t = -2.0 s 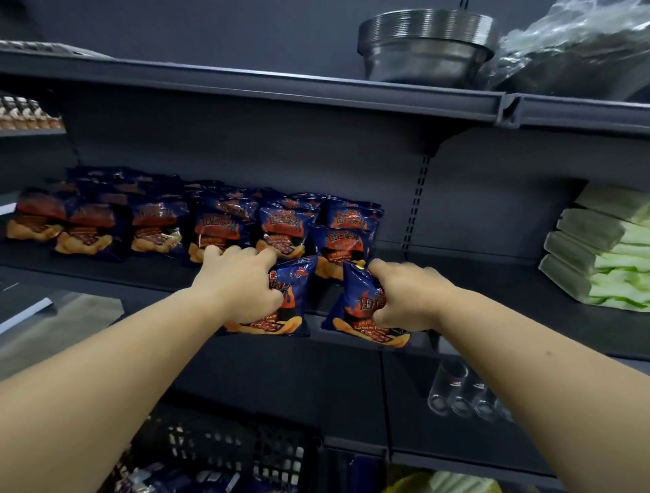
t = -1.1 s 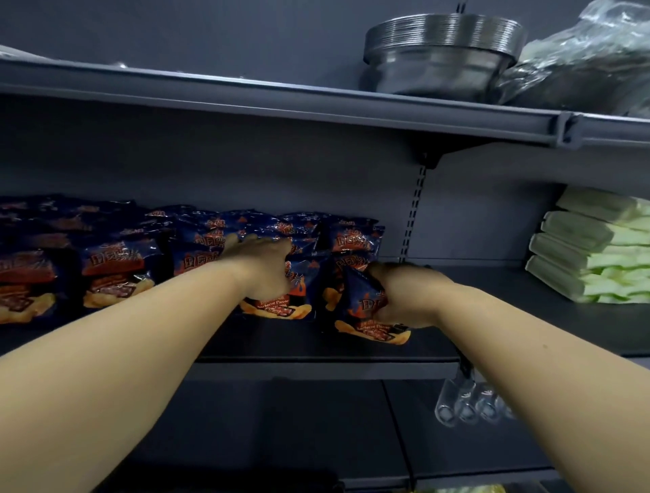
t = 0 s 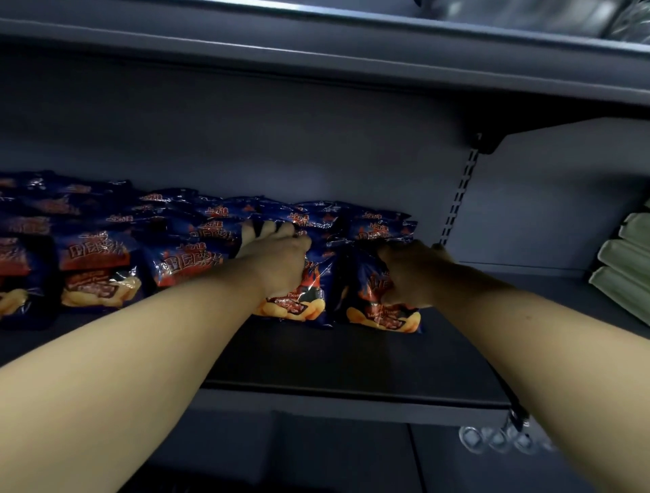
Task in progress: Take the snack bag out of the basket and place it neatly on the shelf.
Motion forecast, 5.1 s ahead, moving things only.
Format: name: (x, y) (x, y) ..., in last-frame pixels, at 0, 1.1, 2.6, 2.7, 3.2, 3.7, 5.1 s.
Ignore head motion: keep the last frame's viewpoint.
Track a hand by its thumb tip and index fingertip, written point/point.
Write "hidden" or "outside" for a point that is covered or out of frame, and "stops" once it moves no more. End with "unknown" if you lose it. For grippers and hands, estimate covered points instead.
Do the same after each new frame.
left hand: (290, 266)/(308, 238) (302, 282)/(311, 230) (255, 382)/(258, 326) (234, 412)/(239, 350) outside outside outside
right hand: (381, 300)/(374, 247) (384, 277)/(376, 238) (306, 351)/(323, 316) (278, 387)/(299, 350) outside outside outside

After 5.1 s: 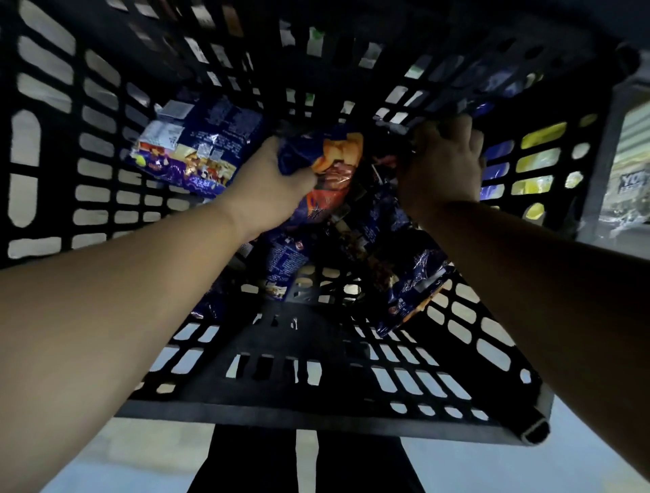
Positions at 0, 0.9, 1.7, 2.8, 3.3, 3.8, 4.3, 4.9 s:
blue snack bag: (323, 175) (268, 233) (292, 269) (262, 246) (280, 242) (296, 238) (263, 196) hidden
blue snack bag: (391, 158) (383, 149) (393, 152) (380, 189) (361, 212) (357, 220) (415, 182) hidden
left hand: (315, 168)/(311, 151) (295, 207)/(274, 165) (313, 189)/(267, 177) (257, 242)/(267, 179) unknown
right hand: (409, 148)/(416, 126) (402, 135)/(416, 126) (414, 140)/(427, 131) (387, 146)/(389, 131) (336, 200)/(361, 156) (338, 218)/(368, 189) (416, 180)/(443, 115) unknown

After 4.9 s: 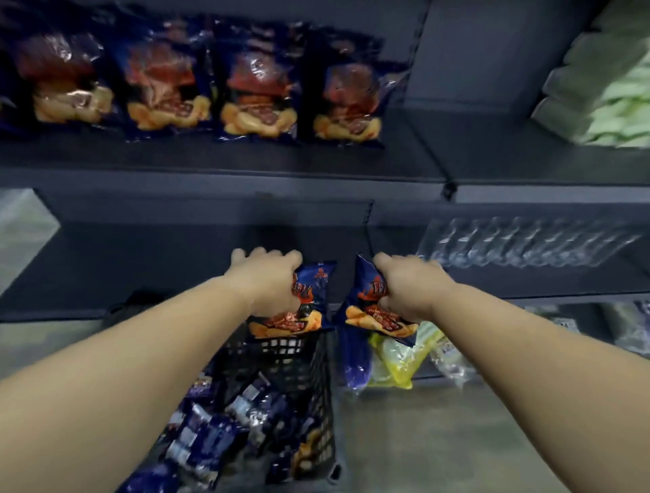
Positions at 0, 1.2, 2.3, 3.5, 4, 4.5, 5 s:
blue snack bag: (297, 302) (440, 88) (383, 98) (376, 100) (379, 99) (391, 100) (380, 85)
blue snack bag: (376, 303) (530, 110) (460, 87) (442, 91) (440, 90) (448, 85) (455, 85)
left hand: (302, 296)/(300, 261) (479, 53)/(477, 6) (406, 62)/(407, 41) (396, 58)/(401, 46) (402, 56)/(409, 31) (435, 55)/(425, 41) (489, 80)/(471, 70)
right hand: (380, 294)/(377, 268) (531, 96)/(542, 54) (464, 82)/(458, 39) (450, 74)/(443, 33) (444, 74)/(445, 29) (455, 69)/(461, 41) (508, 84)/(509, 67)

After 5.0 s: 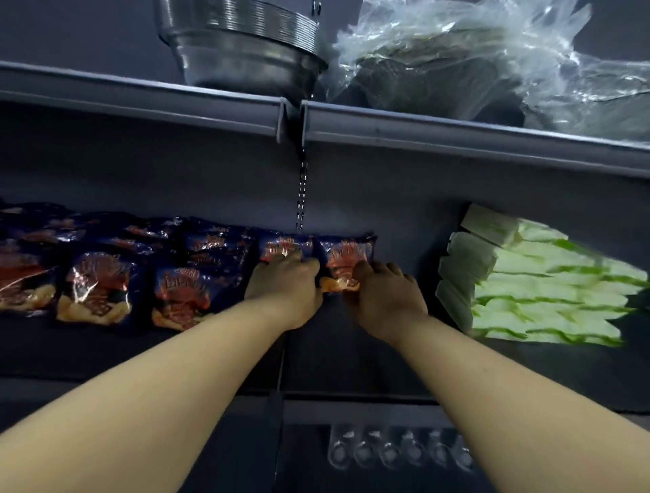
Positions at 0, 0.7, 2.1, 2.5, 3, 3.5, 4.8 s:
left hand: (323, 283)/(314, 269) (138, 439)/(136, 418) outside outside outside outside outside
right hand: (344, 288)/(354, 268) (200, 427)/(229, 404) outside outside outside outside outside

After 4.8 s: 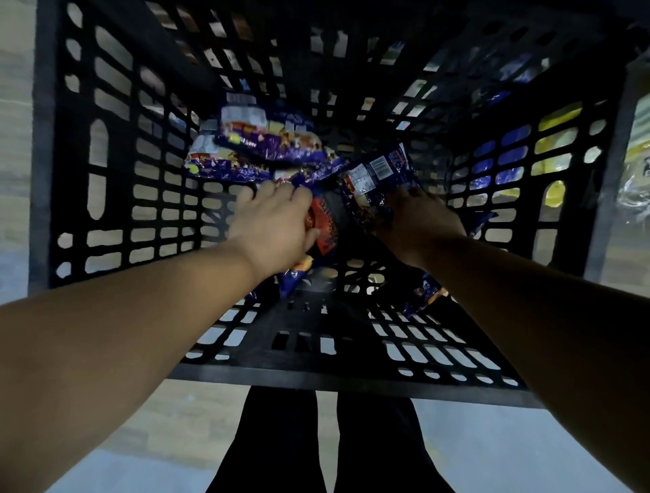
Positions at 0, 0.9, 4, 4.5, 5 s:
blue snack bag: (310, 234) (289, 230) (267, 214) (281, 222) (269, 218)
blue snack bag: (376, 185) (376, 184) hidden hidden (351, 208)
left hand: (319, 224)/(302, 195) (306, 263)/(317, 222) (288, 221)/(265, 176) (293, 230)/(278, 189) (283, 214)/(280, 181)

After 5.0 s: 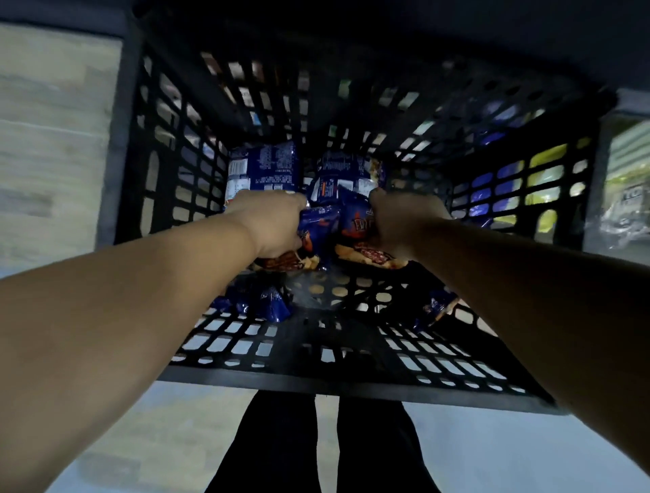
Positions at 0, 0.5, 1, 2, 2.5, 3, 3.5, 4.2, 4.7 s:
blue snack bag: (303, 239) (323, 176) outside hidden hidden hidden hidden hidden hidden
blue snack bag: (366, 232) (472, 186) hidden hidden hidden hidden hidden hidden hidden
left hand: (305, 236)/(302, 207) (330, 155)/(320, 99) unknown
right hand: (371, 228)/(373, 202) (485, 183)/(496, 110) unknown

